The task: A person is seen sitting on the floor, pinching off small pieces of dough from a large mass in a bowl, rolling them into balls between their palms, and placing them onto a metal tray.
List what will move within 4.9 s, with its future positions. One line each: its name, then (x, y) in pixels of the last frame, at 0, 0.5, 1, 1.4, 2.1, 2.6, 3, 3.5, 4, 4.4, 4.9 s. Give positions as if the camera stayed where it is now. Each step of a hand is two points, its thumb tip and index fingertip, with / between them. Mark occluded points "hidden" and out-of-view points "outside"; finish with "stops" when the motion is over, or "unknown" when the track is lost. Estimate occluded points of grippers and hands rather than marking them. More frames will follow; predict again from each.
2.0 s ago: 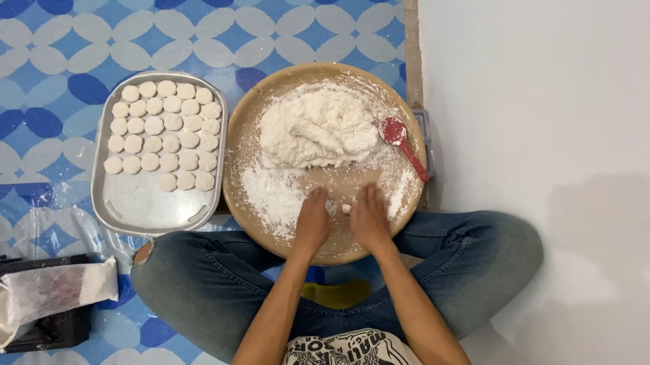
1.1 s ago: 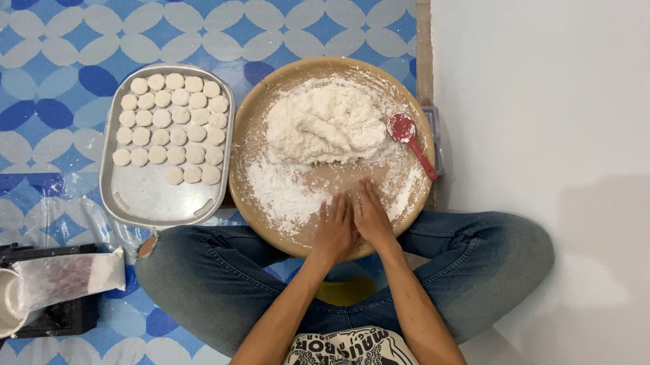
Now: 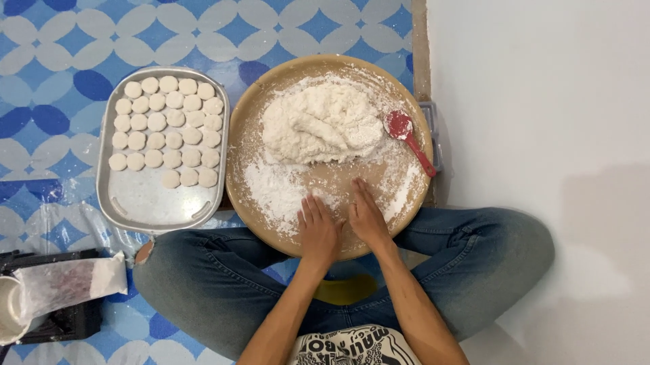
small white dough ball: hidden hidden (319, 189) (328, 184) (337, 147) (338, 151) (340, 155) (334, 163) (327, 166) (338, 171) (337, 170)
left hand: (345, 222)/(317, 199) (345, 215)/(322, 192) (324, 193)/(318, 187) (322, 184)/(328, 181) (337, 159)/(334, 140) (335, 153)/(334, 143) (326, 137)/(343, 136) (328, 147)/(338, 150) (309, 143)/(327, 155) (319, 148)/(341, 149) (336, 165)/(332, 151)
right hand: (354, 204)/(353, 180) (353, 204)/(352, 180) (351, 207)/(348, 180) (342, 211)/(330, 172) (344, 154)/(345, 144) (370, 149)/(373, 147) (352, 178)/(345, 150) (349, 184)/(337, 151) (342, 185)/(334, 155) (342, 176)/(338, 159) (332, 186)/(339, 144)

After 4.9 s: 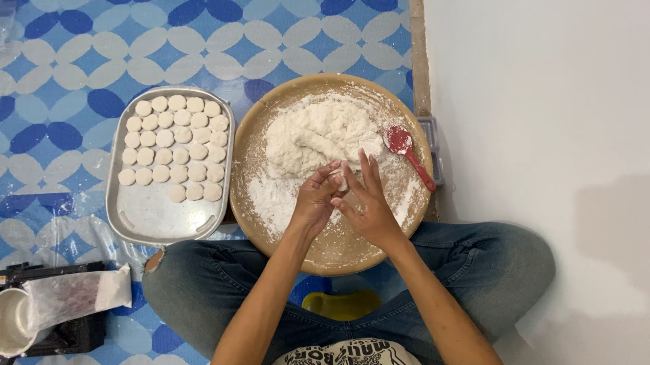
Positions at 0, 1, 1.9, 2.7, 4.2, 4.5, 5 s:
small white dough ball: (341, 184) (349, 190) (346, 176) (345, 180) (325, 173) (331, 177) (338, 183)
left hand: (341, 178)/(337, 164) (339, 180)/(338, 171) (316, 171)/(321, 159) (330, 190)/(327, 182) (324, 174)/(323, 168) (329, 178)/(326, 160) (341, 193)/(336, 162)
right hand: (336, 199)/(343, 158) (344, 197)/(339, 175) (344, 193)/(346, 171) (337, 194)/(350, 178) (326, 196)/(332, 169) (334, 189)/(351, 157) (346, 185)/(347, 177)

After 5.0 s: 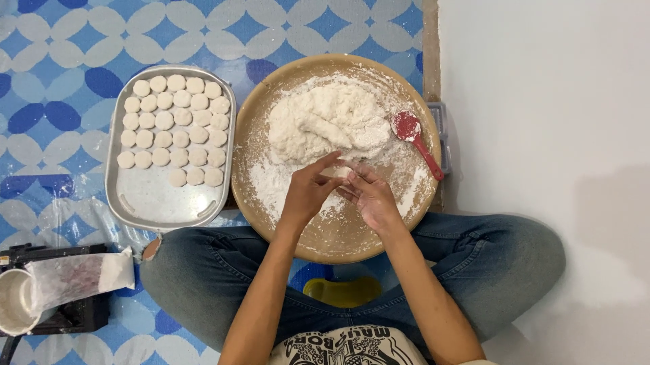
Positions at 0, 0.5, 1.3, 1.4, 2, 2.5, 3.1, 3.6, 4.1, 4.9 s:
small white dough ball: (342, 172) (343, 173) (334, 179) (328, 180) (338, 176) (341, 177) (339, 166) (329, 171) (345, 174) (345, 173)
left hand: (345, 183)/(340, 151) (341, 171)/(334, 160) (329, 168)/(331, 168) (323, 168)/(327, 168) (331, 168)/(335, 157) (330, 165)/(343, 160) (335, 172)/(339, 159) (334, 170)/(335, 160) (338, 180)/(344, 167) (337, 172)/(334, 155)
right hand: (351, 175)/(351, 166) (351, 174)/(353, 171) (346, 177)/(346, 175) (344, 176)/(348, 165) (337, 181)/(339, 162) (342, 177)/(342, 171) (338, 188)/(345, 157) (332, 192)/(336, 164) (354, 177)/(364, 151) (347, 186)/(359, 148)

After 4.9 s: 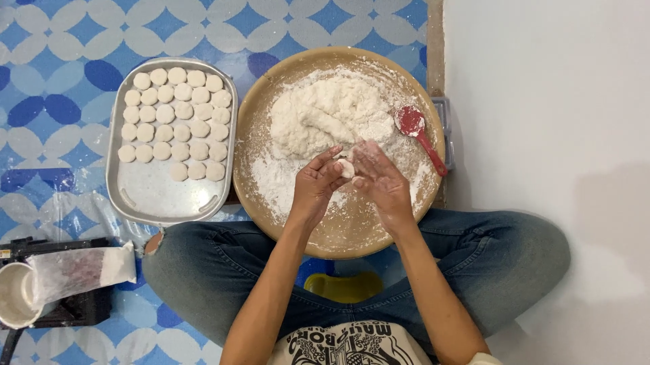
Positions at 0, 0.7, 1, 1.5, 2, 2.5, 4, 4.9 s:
small white dough ball: (345, 168) (353, 187) (347, 181) (351, 195) (353, 200) hidden hidden hidden
left hand: (338, 168)/(335, 150) (320, 172)/(349, 163) (354, 186)/(352, 171) (350, 190)/(360, 168) (330, 166)/(373, 175) (290, 169)/(329, 146) (279, 164)/(325, 145) (330, 195)/(334, 159)
right hand: (348, 182)/(360, 144) (340, 200)/(348, 167) (338, 202)/(337, 163) (337, 208)/(335, 183) (350, 169)/(349, 130) (304, 222)/(302, 166) (319, 182)/(311, 142) (354, 173)/(345, 119)

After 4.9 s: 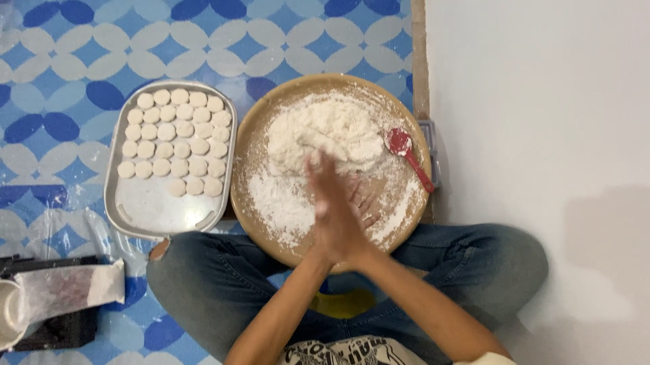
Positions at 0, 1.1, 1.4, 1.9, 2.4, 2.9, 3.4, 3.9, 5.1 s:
small white dough ball: hidden hidden hidden hidden (347, 189) (343, 196) (340, 203) (359, 209) (359, 209)
left hand: (328, 205)/(332, 171) (276, 177)/(313, 151) (274, 180)/(315, 157) (279, 179)/(333, 162) (277, 165)/(311, 157) (322, 182)/(322, 185) (324, 187)/(324, 189) (337, 166)/(332, 167) (337, 173)/(337, 149)
right hand: (354, 177)/(344, 131) (304, 218)/(306, 167) (290, 217)/(290, 170) (312, 213)/(315, 170) (387, 166)/(380, 137) (338, 219)/(338, 193) (330, 230)/(332, 214) (336, 169)/(345, 155) (357, 218)/(357, 195)

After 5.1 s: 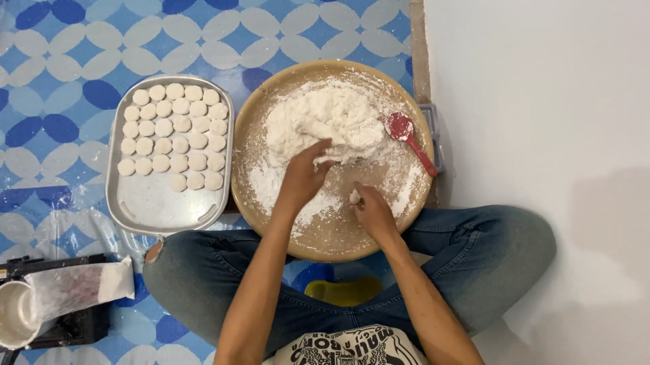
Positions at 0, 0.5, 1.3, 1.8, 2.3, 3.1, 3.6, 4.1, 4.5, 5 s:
small white dough ball: (354, 199) (354, 199) (354, 199) (354, 199) (355, 199) (339, 194) (336, 202) (330, 213) (324, 226) hidden
left hand: (331, 166)/(331, 141) (354, 191)/(350, 177) (352, 192)/(349, 177) (327, 159)/(316, 135) (327, 141)/(335, 129) (322, 159)/(347, 166) (314, 178)/(359, 162) (284, 180)/(324, 153) (274, 176)/(326, 159) (268, 181)/(321, 151)
right hand: (356, 211)/(355, 187) (360, 201)/(361, 180) (355, 196)/(355, 182) (357, 192)/(372, 171) (351, 210)/(350, 194) (338, 202)/(338, 185) (344, 176)/(347, 139) (316, 248)/(303, 183) (358, 216)/(320, 167) (350, 178)/(343, 124)

